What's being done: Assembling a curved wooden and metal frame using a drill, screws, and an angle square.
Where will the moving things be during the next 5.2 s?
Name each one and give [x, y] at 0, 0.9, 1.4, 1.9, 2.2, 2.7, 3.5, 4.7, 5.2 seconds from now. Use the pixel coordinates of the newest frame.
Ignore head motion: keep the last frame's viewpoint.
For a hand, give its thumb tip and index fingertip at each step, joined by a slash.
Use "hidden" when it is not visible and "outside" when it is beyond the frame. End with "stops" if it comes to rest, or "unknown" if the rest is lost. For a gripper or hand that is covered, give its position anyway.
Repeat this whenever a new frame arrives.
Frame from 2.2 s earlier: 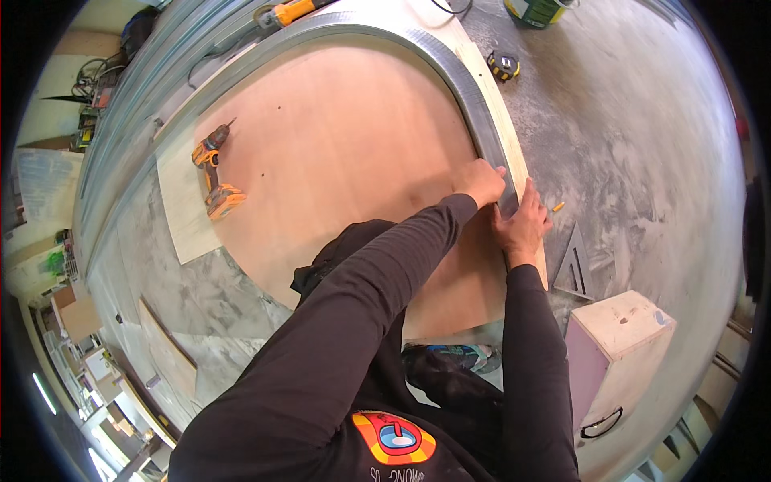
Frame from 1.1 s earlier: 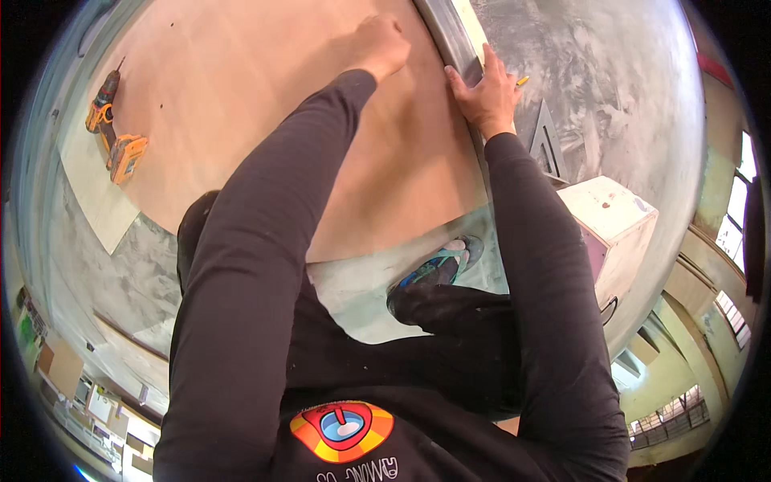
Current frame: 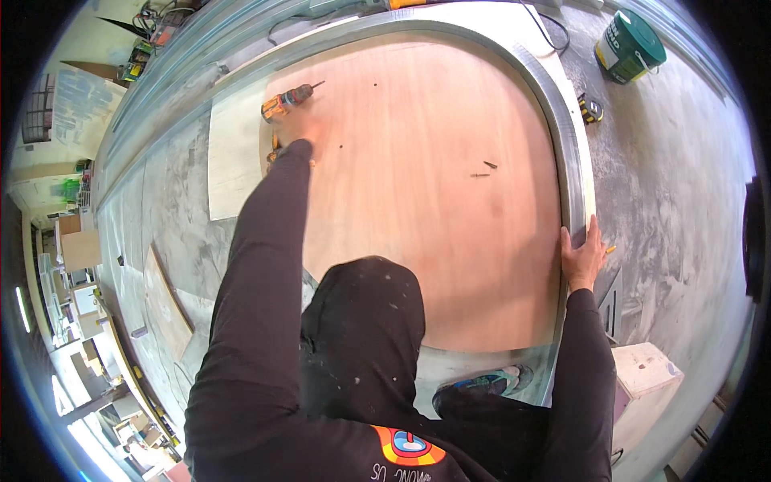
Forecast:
orange cordless drill: [282, 123] [320, 127] [329, 111] [338, 109] [338, 107] [338, 105] [335, 107] [338, 88] [334, 82]
left hand: [311, 114]/[283, 105] [335, 109]/[327, 121] [349, 96]/[337, 105] [360, 96]/[345, 99] [360, 93]/[346, 95] [361, 90]/[347, 99] [356, 93]/[342, 100] [359, 92]/[345, 94] [355, 84]/[342, 84]

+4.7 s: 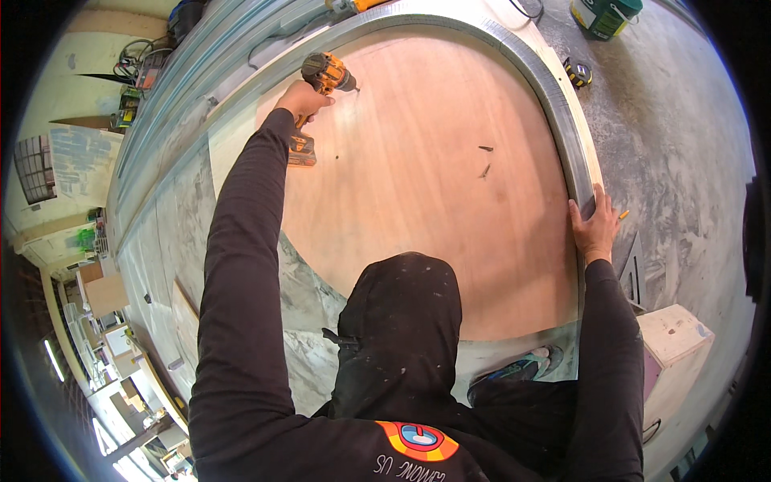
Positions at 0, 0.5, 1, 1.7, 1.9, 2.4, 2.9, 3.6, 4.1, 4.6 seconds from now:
orange cordless drill: [311, 102] [312, 101] [301, 135] [287, 203] [288, 200] [288, 202] [287, 188] [279, 193] [293, 251] [294, 292]
black screw: [358, 90] [358, 91] [358, 96] [359, 106] stops
left hand: [334, 101]/[320, 106] [327, 95]/[315, 97] [319, 97]/[310, 105] [306, 178]/[300, 188] [308, 176]/[302, 187] [305, 183]/[300, 191] [309, 176]/[301, 181] [304, 176]/[294, 180] [289, 223]/[295, 232] [287, 272]/[290, 278]

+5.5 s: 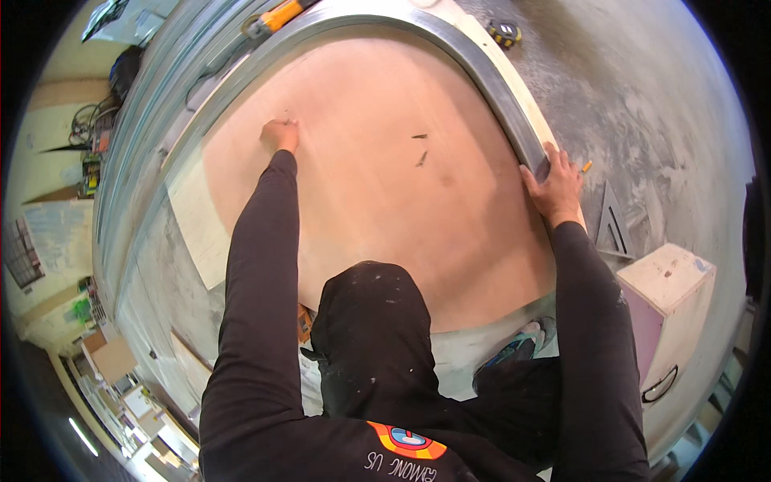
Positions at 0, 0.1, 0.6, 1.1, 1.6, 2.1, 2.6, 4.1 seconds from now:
left hand: [295, 123]/[287, 125] [299, 122]/[293, 125] [417, 170]/[418, 162] [447, 312]/[447, 310] [500, 341]/[489, 329] [390, 293]/[374, 305] [396, 289]/[386, 291] [381, 289]/[382, 287]
right hand: [526, 171]/[549, 144] [525, 169]/[547, 142] [521, 169]/[545, 144] [518, 167]/[543, 142] [523, 161]/[546, 147] [516, 164]/[539, 150] [518, 160]/[542, 124] [514, 163]/[535, 152]

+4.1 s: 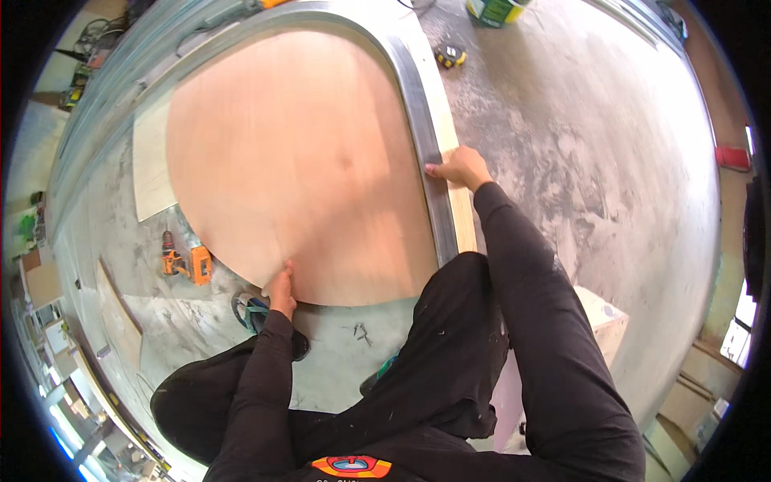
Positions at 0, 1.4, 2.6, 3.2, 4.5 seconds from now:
left hand: [287, 260]/[291, 261] [304, 263]/[292, 272] [296, 256]/[304, 256] [297, 259]/[297, 265] [279, 267]/[294, 259]
right hand: [424, 170]/[452, 168] [440, 170]/[457, 168] [438, 169]/[461, 164] [435, 171]/[461, 164] [441, 168]/[458, 163]

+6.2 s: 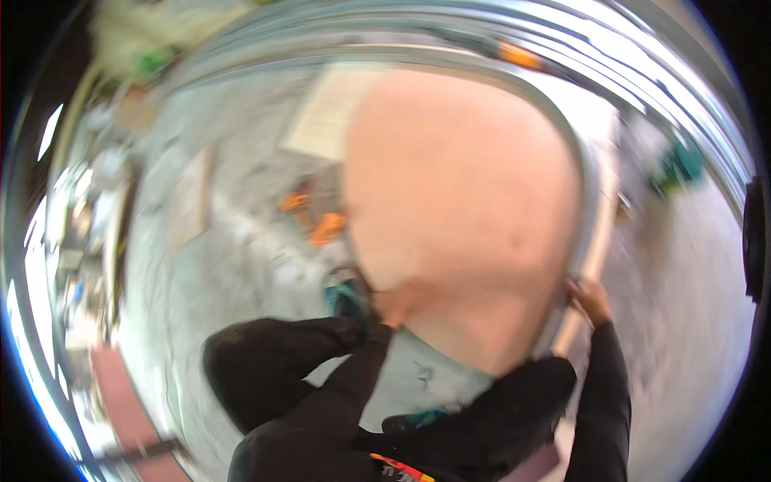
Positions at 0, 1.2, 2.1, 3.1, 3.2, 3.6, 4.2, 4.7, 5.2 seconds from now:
rounded plywood panel: [460, 207] [467, 223] [460, 216] [472, 223] [476, 228] [476, 228] [479, 241] [472, 212] [471, 212]
left hand: [414, 298]/[412, 284] [412, 279]/[404, 282] [407, 274]/[404, 275] [500, 280]/[507, 237] [514, 271]/[520, 229] [525, 265]/[529, 223] [560, 256]/[569, 217] stops
right hand: [566, 288]/[573, 289] [569, 287]/[576, 299] [539, 291]/[591, 293] [583, 293]/[590, 301] [588, 297]/[587, 298] [509, 379]/[501, 382] [494, 362]/[482, 370] [594, 287]/[580, 306] [556, 279]/[590, 297]

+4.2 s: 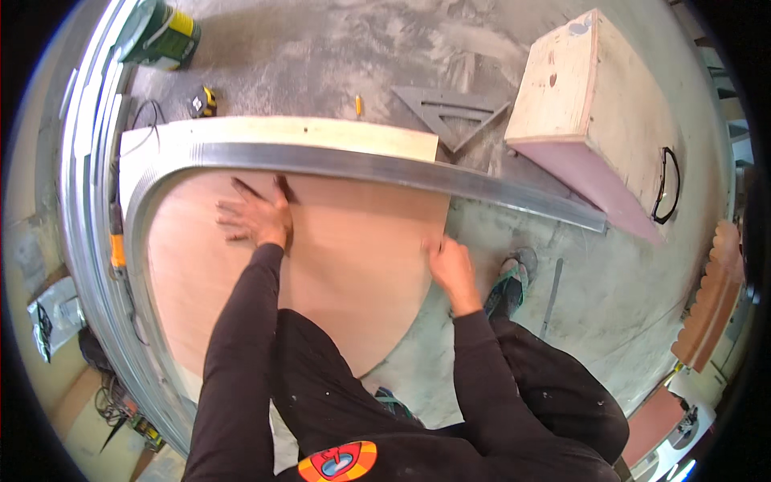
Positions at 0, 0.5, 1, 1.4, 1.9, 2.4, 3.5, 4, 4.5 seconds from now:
rounded plywood panel: [295, 265] [274, 261] [273, 265] [262, 268] [290, 248] [293, 248] [288, 255] stops
left hand: [278, 177]/[230, 179] [285, 178]/[233, 180] [280, 179]/[230, 181] [279, 169]/[229, 172] [262, 382]/[265, 392] [263, 371]/[276, 377] [260, 374]/[271, 381] [261, 371]/[272, 378] [261, 370]/[271, 375]
right hand: [427, 239]/[441, 249] [298, 126]/[335, 128] [299, 189]/[315, 123] [327, 174]/[326, 101] [328, 172]/[324, 104] [335, 176]/[336, 110] [335, 186]/[337, 117] [340, 186]/[342, 115] [346, 187]/[351, 118]

